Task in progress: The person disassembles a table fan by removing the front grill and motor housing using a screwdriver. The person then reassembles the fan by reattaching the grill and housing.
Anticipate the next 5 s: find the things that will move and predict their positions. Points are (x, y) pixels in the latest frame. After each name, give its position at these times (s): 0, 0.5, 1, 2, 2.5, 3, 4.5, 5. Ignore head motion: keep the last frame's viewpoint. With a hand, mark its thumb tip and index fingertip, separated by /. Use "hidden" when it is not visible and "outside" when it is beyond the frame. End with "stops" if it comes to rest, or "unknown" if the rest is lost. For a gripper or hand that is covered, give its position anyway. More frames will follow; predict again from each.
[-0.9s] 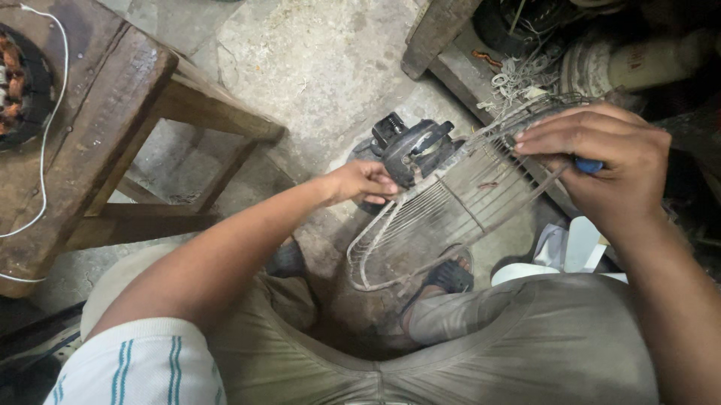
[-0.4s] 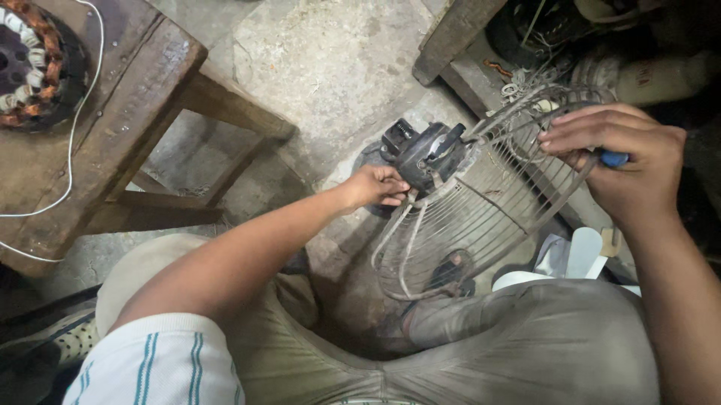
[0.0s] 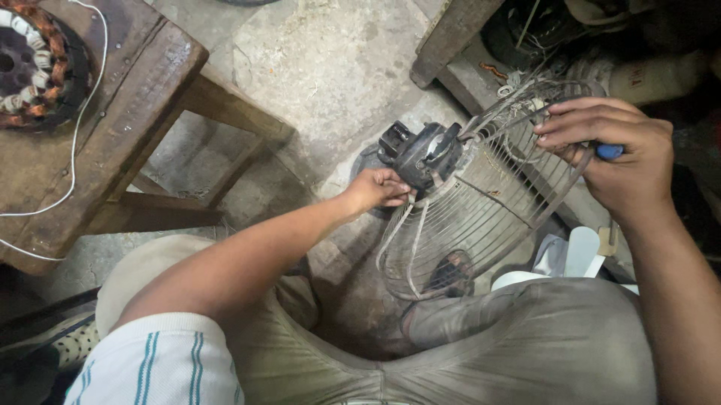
blue-handled screwdriver: (607, 151) (610, 154) (610, 158) (602, 168) (606, 172) (607, 173) (599, 170) (597, 168)
left hand: (404, 186)/(405, 187) (405, 188)/(404, 189) (406, 191)/(405, 192) (397, 195)/(401, 197) (394, 196)/(396, 196) (401, 199)/(402, 199) (401, 199)/(401, 200) (400, 199)/(396, 202)
right hand: (542, 146)/(544, 134) (541, 148)/(546, 138) (543, 149)/(546, 139) (557, 164)/(548, 153) (560, 165)/(552, 156) (562, 168)/(552, 155) (557, 166)/(546, 155) (547, 166)/(541, 155)

